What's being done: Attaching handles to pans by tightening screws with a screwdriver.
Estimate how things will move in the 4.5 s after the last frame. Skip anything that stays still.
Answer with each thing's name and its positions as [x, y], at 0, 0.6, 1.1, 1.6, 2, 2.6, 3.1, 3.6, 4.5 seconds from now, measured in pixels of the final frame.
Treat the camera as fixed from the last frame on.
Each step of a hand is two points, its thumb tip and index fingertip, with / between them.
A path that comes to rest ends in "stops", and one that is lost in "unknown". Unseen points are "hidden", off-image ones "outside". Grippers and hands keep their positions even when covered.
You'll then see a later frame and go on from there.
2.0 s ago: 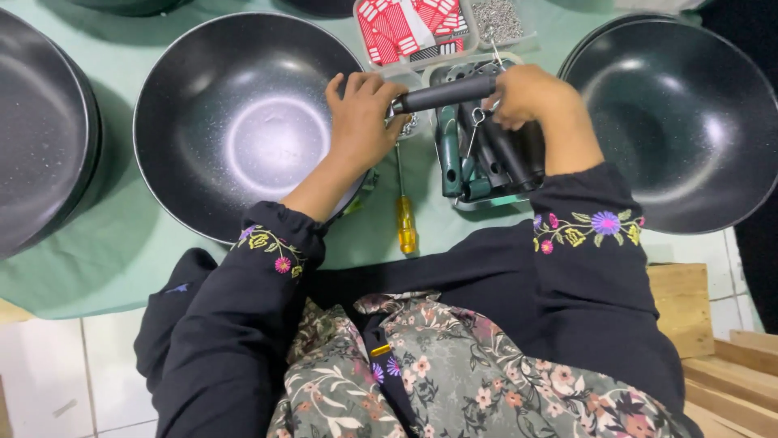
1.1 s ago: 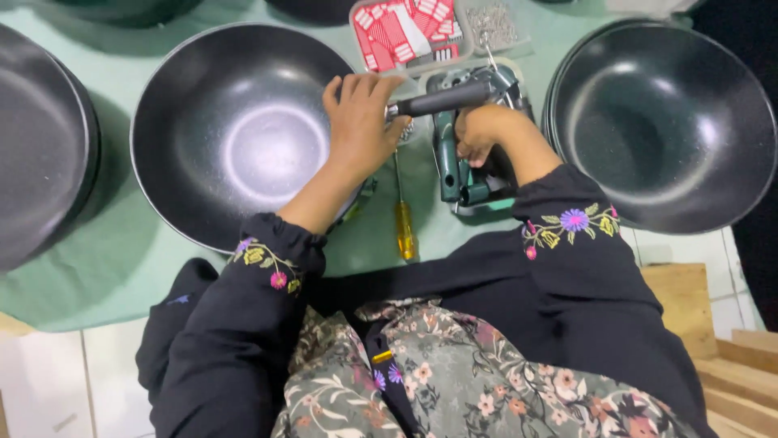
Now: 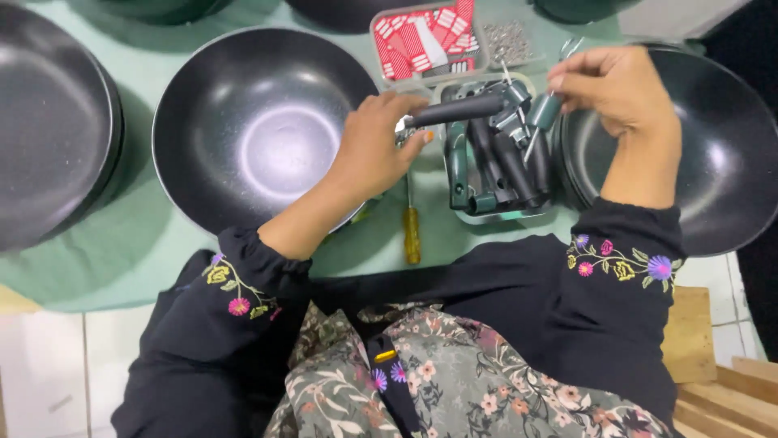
long metal eye bolt: [551, 97] [428, 85] [418, 88] [386, 84] [372, 80] [376, 71] [376, 95] [386, 72] [411, 62]
dark green handle end cap: [543, 112] [403, 111] [383, 108] [361, 89] [352, 80] [303, 61] [325, 83] [321, 55] [354, 118]
left hand: [425, 135]/[428, 105] [381, 136]/[397, 138] [367, 122]/[372, 126] [339, 90]/[330, 72] [334, 80]/[314, 64] [286, 57]/[279, 60] [301, 73]/[314, 78] [311, 56]/[284, 34] [345, 109]/[344, 83]
right hand: [546, 85]/[546, 79] [424, 85]/[487, 22] [465, 61]/[457, 45] [446, 78]/[451, 62] [429, 89]/[440, 81] [434, 79]/[444, 76] [421, 104]/[428, 95] [447, 82]/[436, 72] [480, 32]/[486, 23]

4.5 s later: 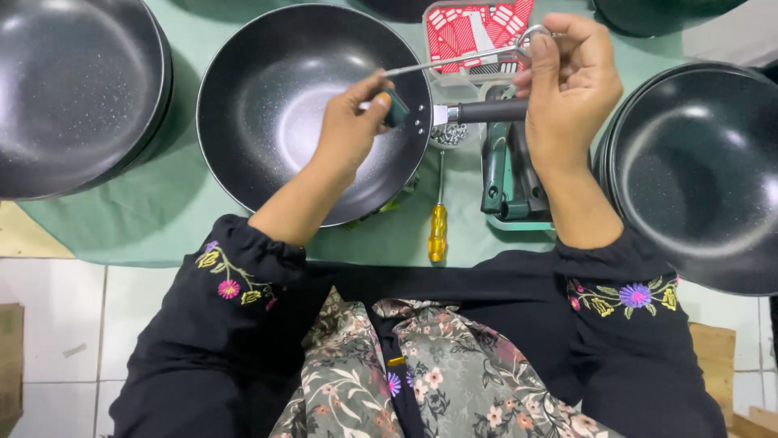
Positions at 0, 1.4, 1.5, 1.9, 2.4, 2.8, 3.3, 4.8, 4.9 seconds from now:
long metal eye bolt: [464, 57] [423, 49] [424, 47] [438, 48] [447, 50] [423, 51] [403, 70] [438, 58] [440, 55]
dark green handle end cap: [394, 109] [364, 47] [367, 49] [380, 55] [341, 33] [355, 33] [395, 65] [473, 58] [471, 54]
left hand: [387, 99]/[388, 73] [361, 58]/[357, 1] [357, 49]/[362, 4] [368, 58]/[377, 12] [315, 24]/[319, 4] [345, 34]/[340, 1] [391, 67]/[323, 16] [366, 58]/[366, 55] [365, 61]/[361, 53]
right hand: [541, 33]/[548, 25] [478, 73]/[474, 69] [481, 71]/[478, 67] [494, 71]/[488, 63] [500, 63]/[497, 57] [502, 63]/[500, 57] [466, 74]/[468, 71] [511, 55]/[515, 39] [512, 50]/[518, 35]

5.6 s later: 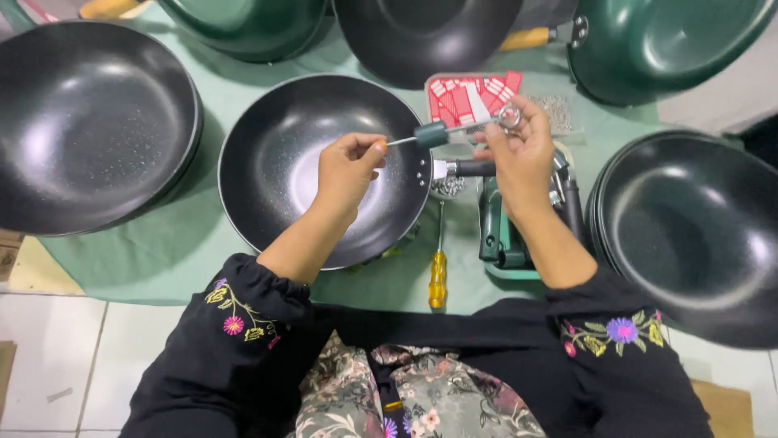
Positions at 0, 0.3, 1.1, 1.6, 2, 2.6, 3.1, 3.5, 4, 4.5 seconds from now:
long metal eye bolt: [452, 130] [480, 136] [646, 153] [605, 168] [589, 170] [592, 172] [578, 170] [574, 174] [569, 174] [572, 167]
dark green handle end cap: [430, 135] [458, 144] [620, 153] [579, 169] [555, 171] [550, 174] [551, 173] [550, 170] stops
left hand: [384, 146]/[383, 141] [439, 149]/[439, 146] [462, 195]/[466, 161] [457, 189]/[462, 169] [459, 187]/[463, 168] [459, 186]/[459, 167] [456, 186]/[455, 165] [459, 185]/[455, 164] [449, 181]/[453, 163] [451, 178]/[454, 161]
right hand: [492, 126]/[512, 101] [521, 122]/[526, 110] [660, 151]/[718, 132] [619, 167]/[668, 148] [583, 168]/[626, 153] [573, 170]/[612, 158] [568, 173]/[574, 158] [548, 186]/[562, 158] [545, 188]/[551, 159] [545, 184]/[551, 151]

